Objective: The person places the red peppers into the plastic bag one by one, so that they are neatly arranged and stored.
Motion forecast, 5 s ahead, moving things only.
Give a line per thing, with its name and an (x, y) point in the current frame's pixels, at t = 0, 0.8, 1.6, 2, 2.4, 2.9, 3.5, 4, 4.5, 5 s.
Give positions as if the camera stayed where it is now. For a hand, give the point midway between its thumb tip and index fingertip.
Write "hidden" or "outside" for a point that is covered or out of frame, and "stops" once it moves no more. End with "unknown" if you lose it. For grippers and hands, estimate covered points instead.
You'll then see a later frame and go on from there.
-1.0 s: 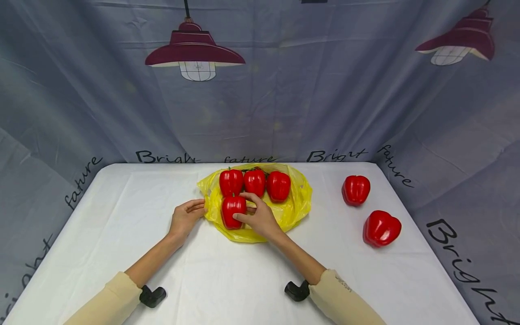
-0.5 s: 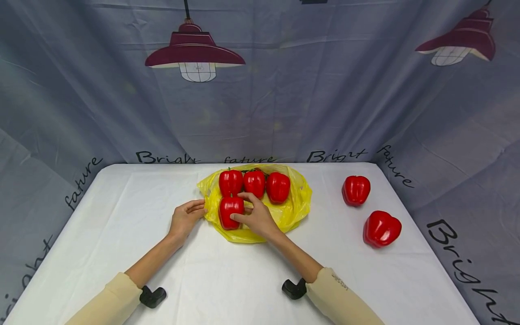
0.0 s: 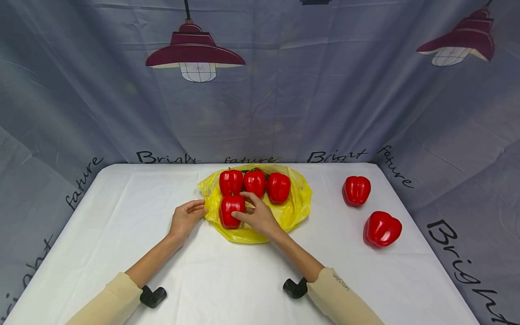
red bell pepper: (382, 229) (382, 229) (382, 229) (382, 229) (382, 229) (382, 229) (383, 231) (383, 231) (376, 227) (356, 219)
right hand: (242, 204) (259, 199) (325, 186) (367, 190) (394, 203) (395, 220) (398, 225) (397, 224) (389, 219) (369, 210)

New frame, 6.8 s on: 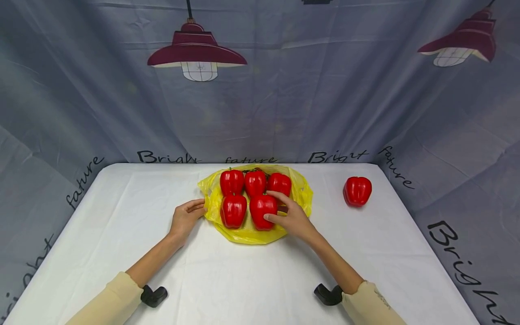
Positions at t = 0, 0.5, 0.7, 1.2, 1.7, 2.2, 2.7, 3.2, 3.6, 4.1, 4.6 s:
right hand: (272, 205) (269, 207) (269, 206) (267, 207) (266, 207) (265, 206) (267, 206) (287, 195) (319, 184) (367, 177) (374, 178)

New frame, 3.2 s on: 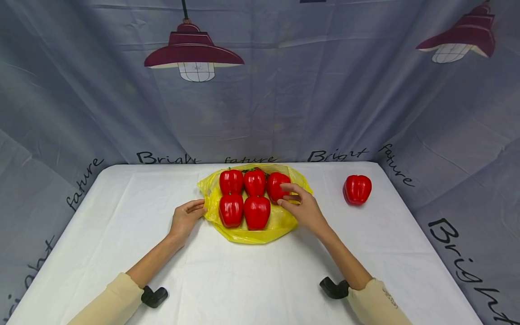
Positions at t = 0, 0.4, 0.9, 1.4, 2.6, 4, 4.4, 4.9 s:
red bell pepper: (357, 190) (357, 190) (357, 190) (357, 190) (348, 189) (291, 206) (287, 211) (285, 211)
right hand: (286, 195) (318, 183) (366, 176) (374, 176) (362, 180) (303, 199) (298, 204) (295, 204)

